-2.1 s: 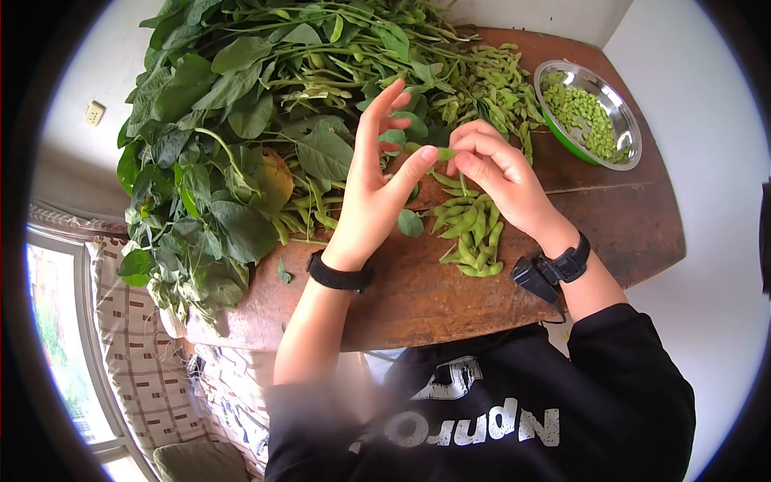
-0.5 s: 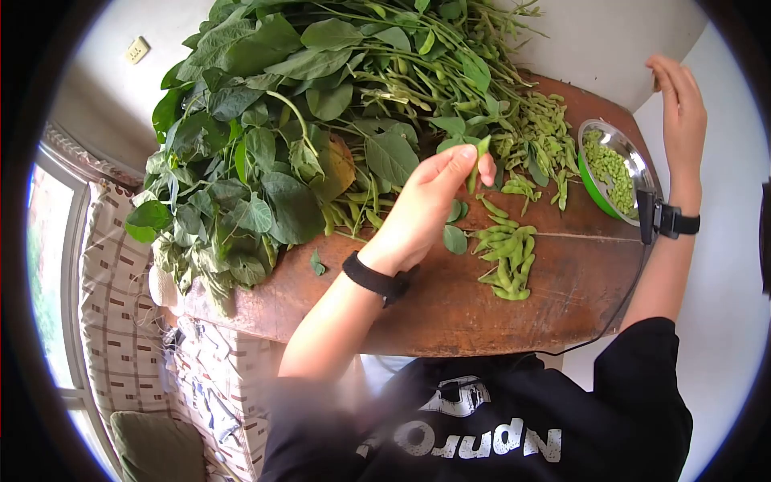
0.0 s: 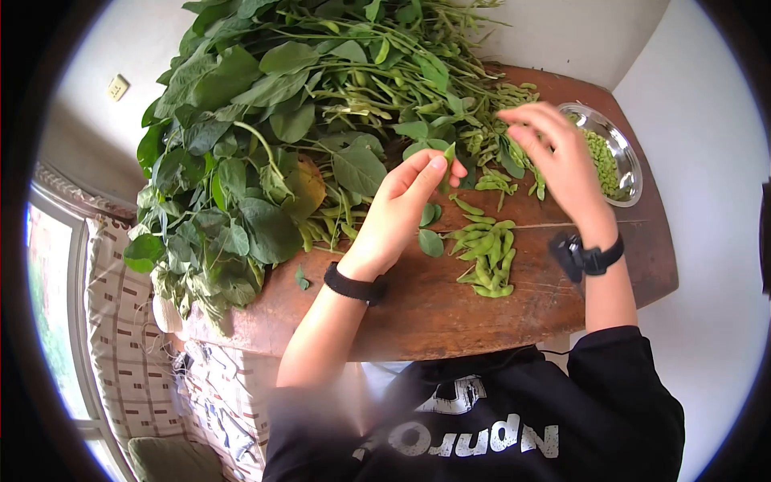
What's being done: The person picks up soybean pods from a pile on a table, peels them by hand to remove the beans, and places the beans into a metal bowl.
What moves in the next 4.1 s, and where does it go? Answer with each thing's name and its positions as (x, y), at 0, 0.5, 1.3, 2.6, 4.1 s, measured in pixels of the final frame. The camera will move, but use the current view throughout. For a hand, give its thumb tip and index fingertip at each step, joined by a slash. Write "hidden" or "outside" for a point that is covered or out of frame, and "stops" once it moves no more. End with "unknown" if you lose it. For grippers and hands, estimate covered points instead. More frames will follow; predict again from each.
green soybean pod: (448, 161) (472, 183) (473, 191) (470, 186) (480, 199)
left hand: (441, 159)/(461, 175) (477, 197)/(466, 182) (457, 201)/(454, 194) (469, 191)/(463, 197) (471, 197)/(470, 205)
right hand: (511, 129)/(508, 119) (489, 174)/(487, 174) (482, 178)/(479, 196) (483, 187)/(478, 190) (483, 191)/(482, 201)

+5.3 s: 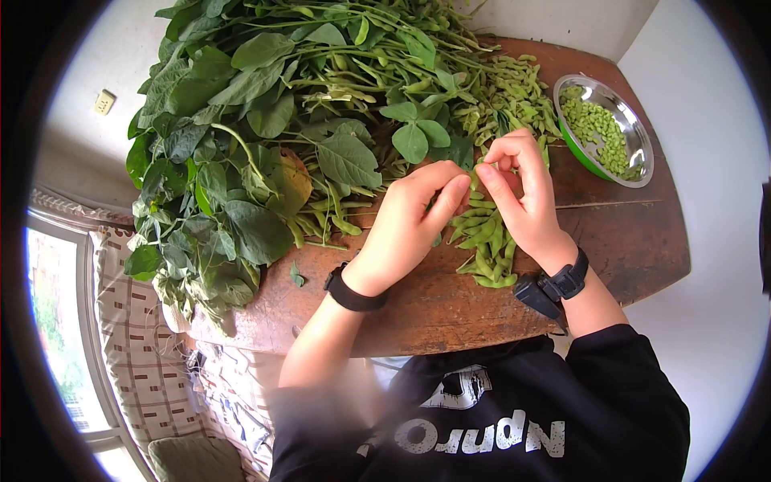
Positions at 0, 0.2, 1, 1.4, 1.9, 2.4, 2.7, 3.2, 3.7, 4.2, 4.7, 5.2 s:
left hand: (465, 187)/(461, 198) (464, 188)/(458, 188) (456, 175)/(451, 177) (455, 180)/(453, 175) (458, 176)/(456, 180) (459, 178)/(456, 174) (459, 182)/(450, 180) (451, 182)/(449, 172) (443, 191)/(446, 185) (443, 198)/(452, 184) (453, 188)/(452, 187) (461, 184)/(449, 188)
right hand: (480, 168)/(488, 160) (480, 171)/(484, 161) (465, 184)/(472, 163) (465, 186)/(470, 167) (478, 174)/(471, 157) (481, 171)/(470, 155) (480, 173)/(471, 165) (479, 176)/(469, 171) (477, 174)/(470, 171) (477, 184)/(477, 181) stops

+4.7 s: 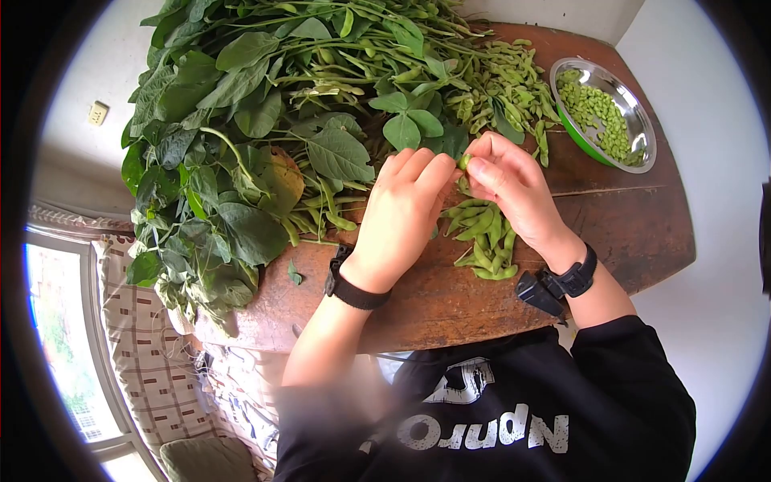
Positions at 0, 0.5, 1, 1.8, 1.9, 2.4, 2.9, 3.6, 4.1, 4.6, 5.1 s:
left hand: (446, 179)/(444, 179) (453, 175)/(441, 179) (451, 178)/(439, 183) (453, 181)/(444, 181) (455, 182)/(446, 182) (443, 170)/(434, 175) (451, 168)/(438, 174) (436, 160)/(432, 176) (440, 159)/(436, 185) (445, 164)/(444, 192) (450, 169)/(449, 191)
right hand: (469, 165)/(473, 171) (467, 169)/(472, 168) (466, 171)/(466, 166) (464, 168)/(456, 157) (467, 165)/(456, 158) (607, 93)/(611, 79) (461, 178)/(450, 159) (465, 164)/(455, 156) (470, 163)/(458, 160) (468, 170)/(463, 173) (473, 162)/(470, 169)

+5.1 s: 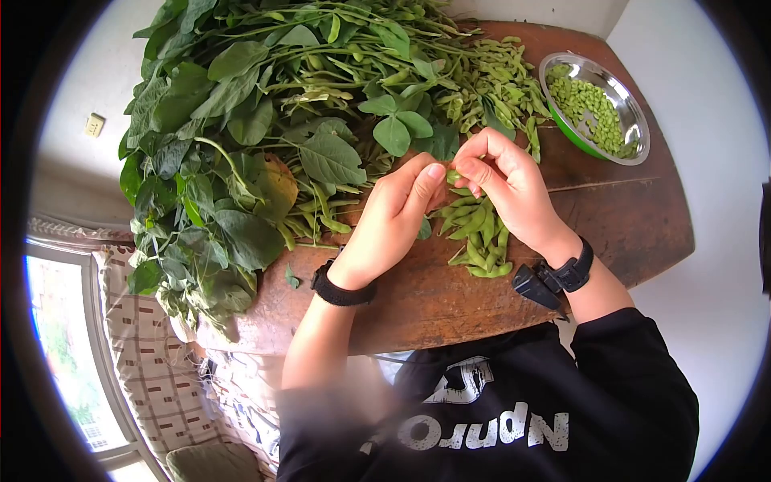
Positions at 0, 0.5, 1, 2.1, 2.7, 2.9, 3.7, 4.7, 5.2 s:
left hand: (438, 169)/(439, 190) (441, 170)/(443, 179) (444, 172)/(446, 183) (437, 168)/(443, 175) (442, 166)/(442, 194) (445, 169)/(453, 184) (446, 182)/(451, 183) (440, 172)/(445, 185) (430, 161)/(434, 181)
right hand: (460, 161)/(459, 168) (472, 146)/(460, 148) (465, 156)/(455, 163) (462, 160)/(452, 164) (457, 168)/(465, 158) (458, 167)/(465, 157) (465, 151)/(452, 164) (461, 159)/(450, 171) (463, 155)/(459, 153)

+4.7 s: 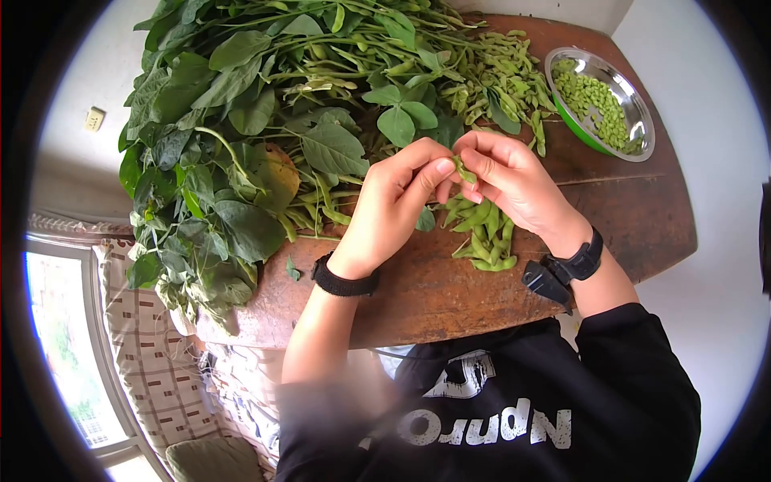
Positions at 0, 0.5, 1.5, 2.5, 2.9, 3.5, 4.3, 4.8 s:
green soybean pod: (464, 170) (462, 153) (464, 169) (465, 169) (459, 164) (433, 134) (454, 143) (461, 154)
left hand: (446, 162)/(451, 176) (435, 151)/(440, 172) (448, 163)/(446, 171) (464, 182)/(458, 179) (463, 175)/(460, 175) (429, 147)/(426, 158) (441, 161)/(439, 164) (456, 171)/(444, 173)
right hand: (468, 150)/(456, 162) (469, 145)/(465, 143) (465, 159)/(468, 152) (478, 160)/(475, 142) (468, 160)/(469, 150) (468, 136)/(480, 98) (454, 164)/(454, 155) (535, 105)/(524, 101)

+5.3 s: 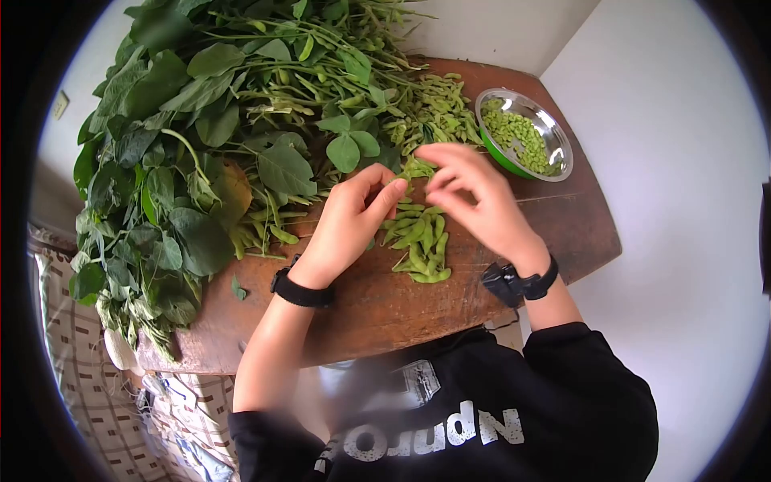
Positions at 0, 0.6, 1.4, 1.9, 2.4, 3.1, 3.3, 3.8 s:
green soybean pod: (410, 176) (478, 90) hidden hidden hidden hidden hidden hidden
left hand: (400, 182)/(393, 196) (389, 170)/(395, 193) (382, 173)/(390, 189) (378, 179)/(385, 185) (388, 181)/(394, 189) (397, 191)/(400, 207) stops
right hand: (437, 189)/(428, 161) (493, 103)/(491, 79) (498, 186)/(498, 178) (541, 141)/(547, 139) (380, 406)/(399, 405) (327, 406)/(343, 406) stops

